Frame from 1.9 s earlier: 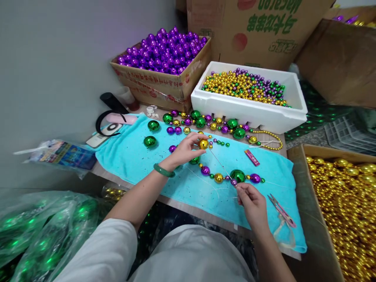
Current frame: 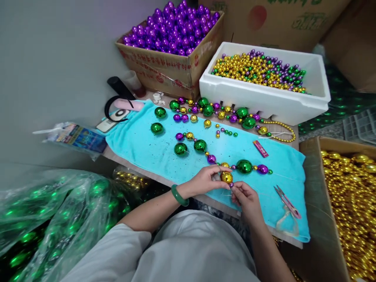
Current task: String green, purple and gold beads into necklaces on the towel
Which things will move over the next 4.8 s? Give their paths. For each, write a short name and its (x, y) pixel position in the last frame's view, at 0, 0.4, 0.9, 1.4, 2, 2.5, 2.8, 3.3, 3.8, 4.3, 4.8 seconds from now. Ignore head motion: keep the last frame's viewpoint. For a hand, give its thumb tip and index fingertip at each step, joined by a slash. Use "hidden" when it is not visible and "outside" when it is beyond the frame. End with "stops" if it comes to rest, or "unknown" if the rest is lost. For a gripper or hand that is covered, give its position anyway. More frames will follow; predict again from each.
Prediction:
long beading needle: (229, 182) (227, 183) (237, 174) (323, 192) (266, 177) (252, 170) (249, 168) (238, 154) (240, 149) (247, 138) (250, 140)
medium gold bead: (227, 178) (224, 180) (241, 184) (323, 203) (267, 188) (254, 183) (251, 181) (242, 165) (243, 158) (250, 146) (252, 147)
large green bead: (181, 149) (181, 149) (181, 149) (184, 148) (169, 139) (169, 134) stops
small green bead: hidden hidden hidden hidden hidden hidden hidden hidden hidden (230, 132) (222, 126)
left hand: (231, 189)/(233, 172) (231, 195)/(231, 174) (220, 189)/(223, 180) (187, 154)/(191, 153) (169, 144)/(172, 144) (166, 141)/(169, 140) (166, 144)/(171, 141) (169, 133)/(174, 132) (179, 130)/(183, 129) (224, 130)/(226, 132) (235, 123)/(238, 123)
right hand: (232, 186)/(231, 189) (230, 189)/(230, 193) (247, 195)/(246, 194) (315, 216)/(316, 217) (267, 200)/(268, 198) (256, 197)/(257, 193) (252, 194)/(253, 191) (244, 180)/(246, 181) (245, 169)/(246, 171) (254, 158)/(254, 162) (257, 159)/(257, 163)

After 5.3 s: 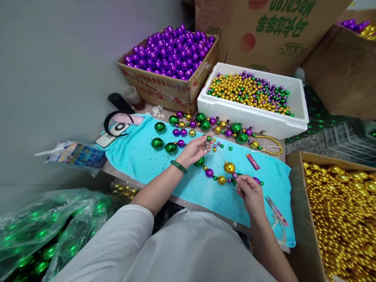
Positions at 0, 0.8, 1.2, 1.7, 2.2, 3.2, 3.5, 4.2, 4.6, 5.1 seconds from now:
long beading needle: (224, 160) (228, 157) (226, 156) (217, 159) (216, 161) (214, 164) (213, 165) (214, 165) (215, 166) (212, 172)
medium gold bead: (229, 168) (233, 167) (232, 165) (222, 167) (221, 169) (219, 171) (218, 172) (218, 172) (219, 173) (216, 179)
small green bead: (209, 139) (229, 158) (227, 157) (216, 159) (215, 160) (213, 163) (213, 164) (213, 164) (214, 165) (213, 172)
medium purple bead: (183, 132) (183, 127) (182, 125) (196, 139) (194, 143) (204, 149) (204, 149) (205, 149) (205, 151) (209, 164)
left hand: (208, 137)/(211, 138) (193, 135)/(194, 133) (185, 135)/(187, 131) (196, 136)/(198, 133) (195, 137)/(199, 137) (203, 146)/(209, 146) (201, 145)/(210, 145) (203, 147)/(209, 143) (203, 151)/(209, 145) (211, 157)/(216, 157)
right hand: (236, 179)/(236, 181) (236, 177)/(237, 178) (236, 177)/(236, 178) (229, 176)/(228, 179) (228, 178)/(228, 180) (224, 180)/(225, 183) (224, 181)/(225, 183) (223, 181)/(224, 183) (224, 181)/(226, 184) (218, 187)/(218, 183)

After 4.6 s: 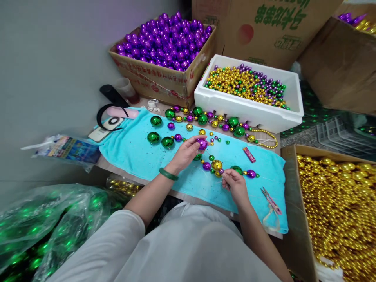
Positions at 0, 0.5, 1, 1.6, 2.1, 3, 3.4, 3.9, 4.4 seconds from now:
long beading needle: (212, 158) (210, 164) (221, 158) (235, 146) (227, 158) (219, 158) (220, 157) (219, 157) (215, 162)
medium gold bead: (217, 165) (213, 172) (212, 177) stops
small green bead: (211, 158) (210, 164) hidden hidden (218, 180) stops
medium purple bead: (202, 144) (207, 157) (225, 181) stops
small gold bead: hidden (212, 144) hidden hidden (217, 140) (205, 134) (217, 150) (225, 168) (223, 169)
large green bead: (153, 138) (153, 138) (153, 138) (153, 138) (153, 138) (153, 138) (153, 138) (155, 134) (190, 139)
left hand: (201, 143)/(206, 137) (209, 149)/(214, 150) (228, 153)/(234, 158) (214, 144)/(215, 145) (218, 137)/(218, 138) (205, 131)/(207, 132) (194, 133)/(195, 132) (163, 134)/(155, 131) (187, 136)/(192, 136)
right hand: (222, 173)/(223, 176) (216, 179)/(216, 175) (217, 171)/(216, 172) (233, 169)/(231, 170) (235, 173)/(232, 173) (229, 174)/(227, 175) (226, 172)/(225, 172) (227, 172)/(225, 174) (226, 174)/(224, 175)

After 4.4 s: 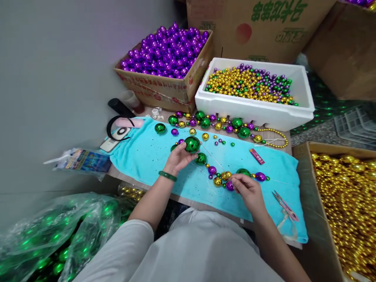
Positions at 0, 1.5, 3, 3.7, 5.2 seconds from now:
long beading needle: (219, 167) (219, 166) (222, 172) (225, 163) (230, 158)
small gold bead: (228, 174) (232, 177) (228, 178) hidden (240, 173)
large green bead: (192, 145) (192, 146) (212, 163) (233, 172) (233, 162)
left hand: (188, 142)/(195, 141) (190, 148)/(193, 140) (215, 173)/(217, 152) (215, 146)/(219, 144) (224, 147)/(224, 139)
right hand: (231, 179)/(229, 180) (237, 181)/(235, 182) (231, 180)/(230, 182) (240, 179)/(239, 181) (242, 176)/(243, 175)

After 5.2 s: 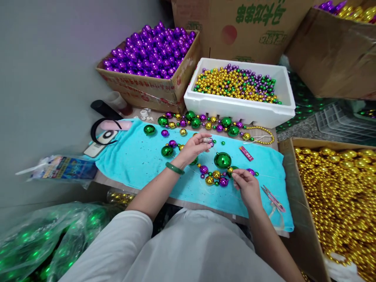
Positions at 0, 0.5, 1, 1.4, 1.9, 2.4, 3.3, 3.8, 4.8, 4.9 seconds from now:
partly strung bead necklace: (204, 169) (204, 169) (204, 169) (204, 170) (195, 159) (196, 159) (206, 165) stops
long beading needle: (220, 157) (239, 163) (244, 159) (264, 150) (262, 163) (275, 167) (235, 158) (224, 161) (227, 164) (227, 164)
medium gold bead: (210, 180) (210, 180) (203, 179) (198, 178) (161, 158) stops
small gold bead: (230, 170) hidden hidden hidden hidden (189, 172) stops
large green bead: (222, 161) (230, 195) (230, 195) (219, 196) (190, 173) (198, 174) stops
small purple bead: (211, 144) (236, 197) (236, 197) (222, 196) (209, 176) stops
medium gold bead: (196, 137) (196, 137) (196, 137) (196, 137) (196, 137) (196, 137) (197, 136) (205, 142) (210, 152) (210, 153)
left hand: (213, 146)/(213, 138) (240, 171)/(237, 173) (246, 188)/(248, 172) (227, 206)/(226, 202) (190, 178)/(192, 170) (175, 170)/(174, 167) (201, 138)/(199, 132) (208, 149)/(208, 138) (213, 161)/(213, 149) (214, 161)/(214, 149)
right hand: (232, 173)/(233, 172) (241, 184)/(239, 176) (245, 182)/(242, 181) (263, 182)/(262, 182) (261, 181)/(260, 182) (273, 183)/(273, 183) (240, 174)/(239, 177) (234, 175)/(232, 177) (239, 174)/(238, 175) (239, 173)/(237, 175)

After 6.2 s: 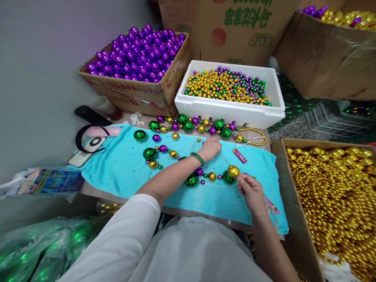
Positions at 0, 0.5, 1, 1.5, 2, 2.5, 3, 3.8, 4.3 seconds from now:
long beading needle: (227, 162) (222, 159) (218, 161) (214, 163) (218, 155) (215, 161) (210, 163) (210, 165) (220, 160)
medium gold bead: (233, 172) (230, 170) (226, 174) (221, 171) (226, 170) (221, 172) (218, 174) (216, 173) (225, 170)
small green bead: (211, 144) (207, 143) (206, 145) (214, 163) (222, 161) (216, 164) (212, 166) (210, 165) (221, 161)
medium purple bead: (156, 138) (156, 138) (156, 138) (156, 138) (165, 137) (178, 136) (189, 143) (203, 158) (216, 154)
left hand: (217, 147)/(220, 150) (206, 141)/(208, 140) (205, 147)/(203, 141) (216, 160)/(213, 159) (163, 134)/(162, 133) (179, 133)/(180, 130) (187, 136)/(193, 140) (207, 163)/(209, 151) (194, 148)/(197, 144)
right hand: (237, 177)/(235, 178) (235, 177)/(233, 178) (232, 179)/(231, 181) (222, 175)/(224, 178) (228, 176)/(230, 177) (224, 178)/(226, 179) (223, 180)/(223, 181) (220, 179)/(222, 181) (228, 175)/(229, 178)

